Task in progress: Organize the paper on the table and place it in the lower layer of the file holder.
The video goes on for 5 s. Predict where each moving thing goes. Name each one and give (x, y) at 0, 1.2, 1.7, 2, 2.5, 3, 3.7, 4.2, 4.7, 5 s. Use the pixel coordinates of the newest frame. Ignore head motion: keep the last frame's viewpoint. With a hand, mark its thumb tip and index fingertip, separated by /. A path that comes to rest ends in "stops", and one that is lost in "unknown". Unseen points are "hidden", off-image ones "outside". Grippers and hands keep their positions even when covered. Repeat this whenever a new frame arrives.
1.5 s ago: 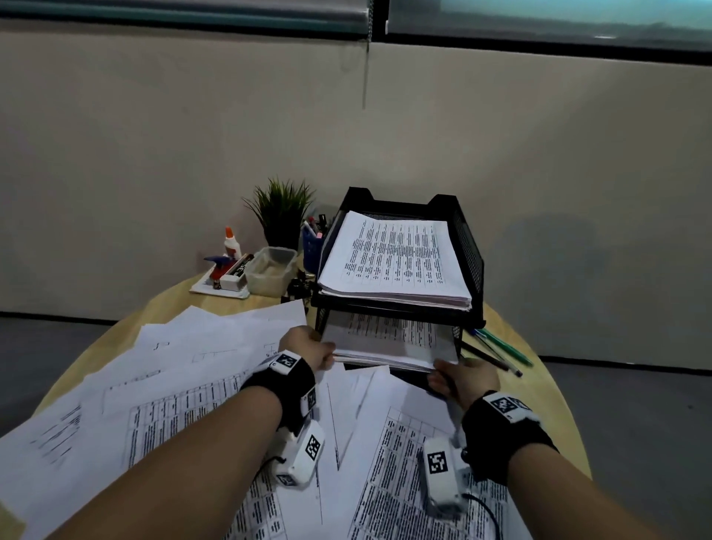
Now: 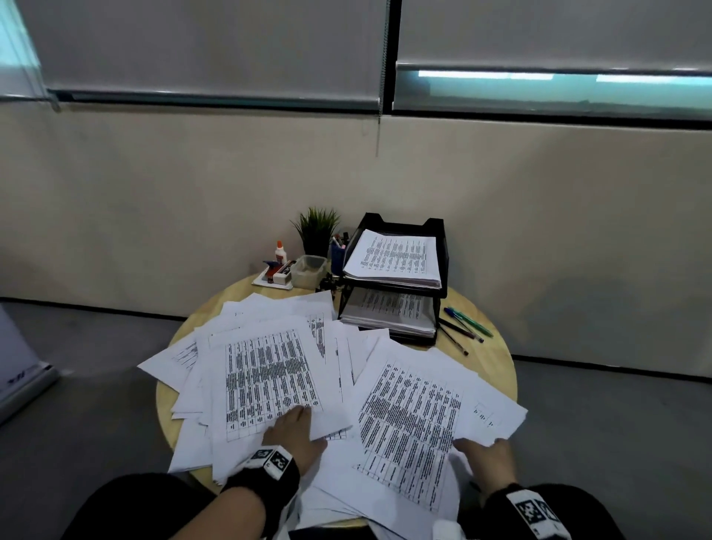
stack of printed paper sheets: (409, 429) (416, 413) (461, 388) (449, 393) (432, 402) (415, 409) (381, 416) (373, 412) (373, 407) (371, 382)
left hand: (325, 433)/(307, 402) (305, 405)/(302, 398) (303, 408)/(303, 395) unknown
right hand: (450, 448)/(489, 451) (457, 424)/(453, 426) (518, 402)/(517, 414) unknown

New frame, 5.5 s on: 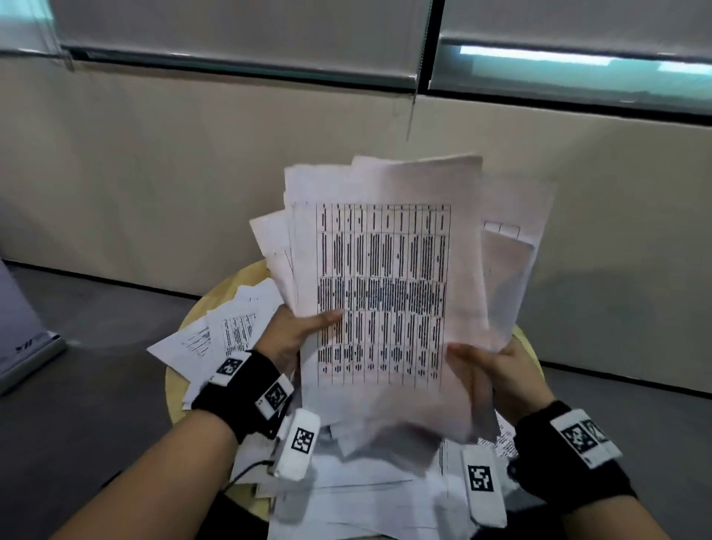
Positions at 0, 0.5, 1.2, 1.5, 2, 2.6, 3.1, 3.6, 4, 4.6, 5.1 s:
stack of printed paper sheets: (384, 295) (395, 341) (402, 315) (396, 325) (396, 327) (396, 330) (403, 339) (398, 339) (400, 380) (400, 397) (410, 323)
left hand: (350, 312)/(334, 292) (372, 318)/(357, 300) (370, 278)/(357, 258) (364, 291)/(354, 277) (360, 300)/(355, 284) (359, 292)/(358, 296) (370, 353)/(352, 339) (364, 392)/(353, 387) (360, 425)/(358, 413) (345, 466)/(359, 436) (362, 355)/(368, 345)
right hand: (452, 347)/(452, 330) (434, 333)/(442, 312) (446, 292)/(446, 285) (443, 309)/(445, 300) (469, 282)/(533, 227) (456, 288)/(483, 258) (426, 355)/(432, 339) (417, 407)/(417, 399) (432, 453)/(434, 444) (442, 481)/(432, 447) (446, 378)/(439, 365)

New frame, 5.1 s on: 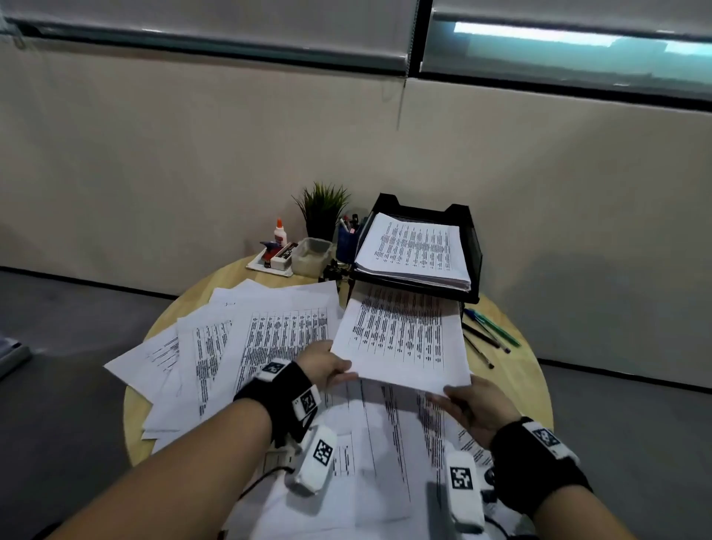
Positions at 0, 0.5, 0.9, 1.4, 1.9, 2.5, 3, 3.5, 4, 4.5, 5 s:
stack of printed paper sheets: (403, 334) (402, 298) (403, 300) (397, 316) stops
stack of printed paper sheets: (323, 412) (323, 412) (323, 412) (323, 412) (323, 412) (308, 405) (317, 405) (338, 442) (389, 464) (400, 458) (452, 442)
left hand: (349, 369)/(355, 356) (362, 308)/(358, 307) (358, 306)/(348, 305) (324, 411)/(312, 400) (246, 428)/(203, 416) (234, 480)/(236, 448) (254, 443)/(233, 423) (254, 483)/(248, 470) (236, 412)/(194, 412) (225, 412)/(224, 412) (229, 443)/(217, 433)
right hand: (443, 394)/(436, 379) (439, 325)/(443, 324) (437, 328)/(443, 346) (420, 434)/(432, 440) (420, 482)/(433, 462) (418, 491)/(421, 486) (425, 484)/(415, 483) (401, 458)/(409, 458) (437, 494)/(439, 480) (452, 480)/(452, 468) unknown

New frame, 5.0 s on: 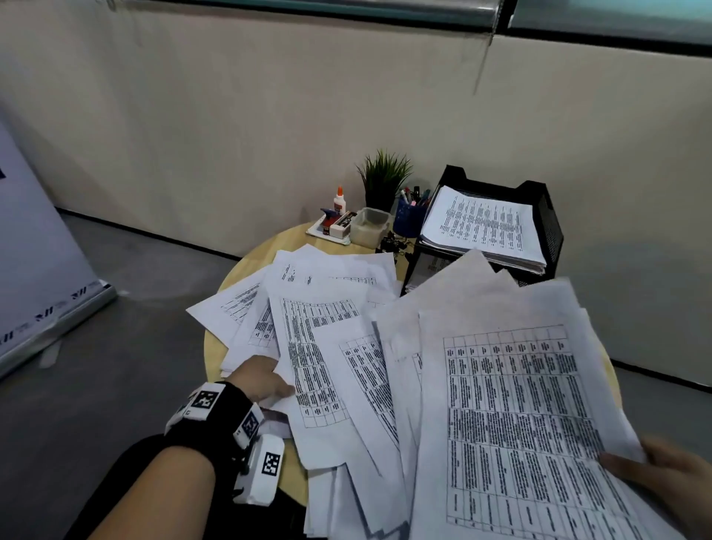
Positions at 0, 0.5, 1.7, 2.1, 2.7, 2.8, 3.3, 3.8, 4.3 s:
stack of printed paper sheets: (506, 423) (530, 345) (427, 416) (409, 410) (372, 380) (371, 374) (374, 372) (362, 372) (361, 388)
left hand: (294, 392)/(282, 381) (317, 384)/(292, 389) (311, 378)/(306, 367) (333, 383)/(328, 387) (308, 380)/(307, 374) (304, 375)/(305, 367) (306, 371)/(307, 360) (308, 376)/(289, 378) (324, 389)/(316, 375)

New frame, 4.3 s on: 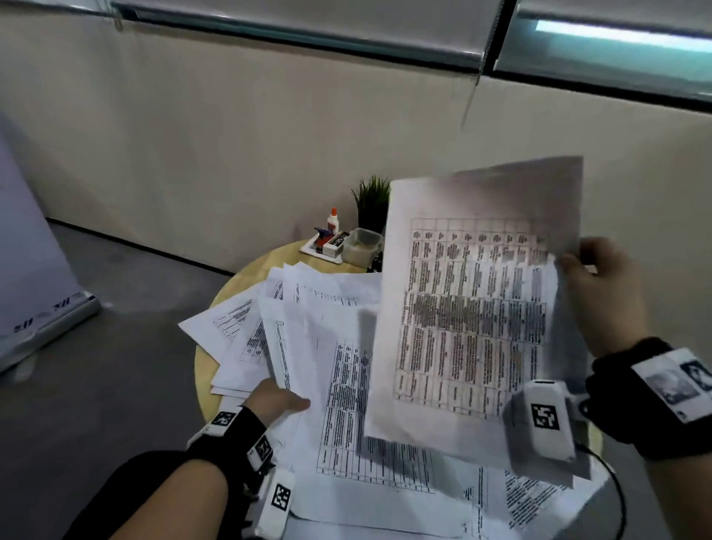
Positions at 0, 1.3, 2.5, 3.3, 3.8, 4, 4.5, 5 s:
stack of printed paper sheets: (350, 406) (359, 401) (442, 338) (463, 338) (476, 280) (477, 274) (461, 311) (468, 291)
left hand: (315, 406)/(306, 393) (307, 393)/(302, 370) (394, 328)/(374, 299) (391, 281)/(388, 249) (415, 256)/(405, 227) (422, 251)/(404, 222) (413, 300)/(400, 281) (414, 293)/(391, 262)
right hand: (562, 254)/(555, 247) (408, 386)/(435, 374) (493, 346)/(495, 315) (517, 354)/(505, 323) (514, 292)/(522, 287) (512, 297)/(516, 278) (504, 319)/(510, 304) (530, 287)/(518, 280)

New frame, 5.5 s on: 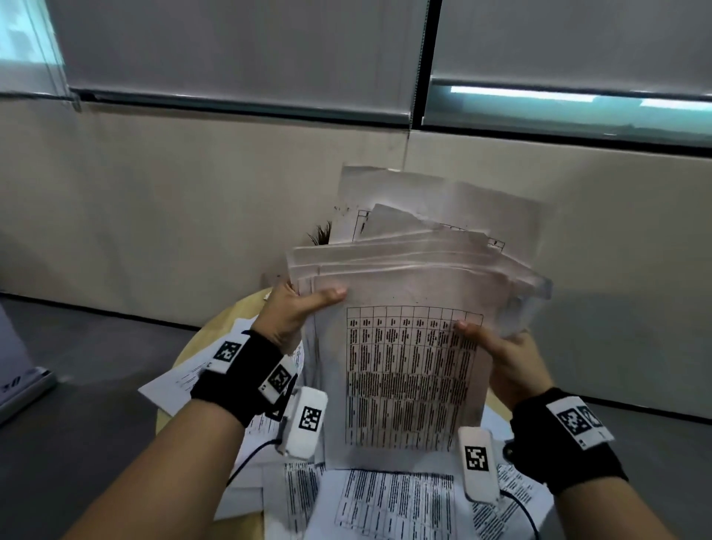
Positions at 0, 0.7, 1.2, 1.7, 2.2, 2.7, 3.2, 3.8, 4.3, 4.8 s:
stack of printed paper sheets: (409, 345) (410, 317) (408, 336) (413, 355) (400, 359) (397, 367) (398, 375) (401, 366) (399, 360) (404, 369)
left hand: (354, 301)/(349, 284) (361, 289)/(344, 281) (365, 311)/(356, 299) (367, 312)/(363, 308) (365, 362)/(348, 347) (363, 384)/(349, 358) (362, 385)/(356, 364) (359, 353)/(350, 348) (364, 339)/(352, 321) (364, 297)/(357, 286)
right hand: (460, 327)/(457, 316) (465, 314)/(461, 296) (444, 331)/(446, 317) (452, 344)/(456, 330) (428, 372)/(435, 358) (465, 295)/(473, 243) (512, 291)/(509, 295) (451, 356)/(445, 337) (425, 348)/(433, 327) (437, 347)/(444, 323)

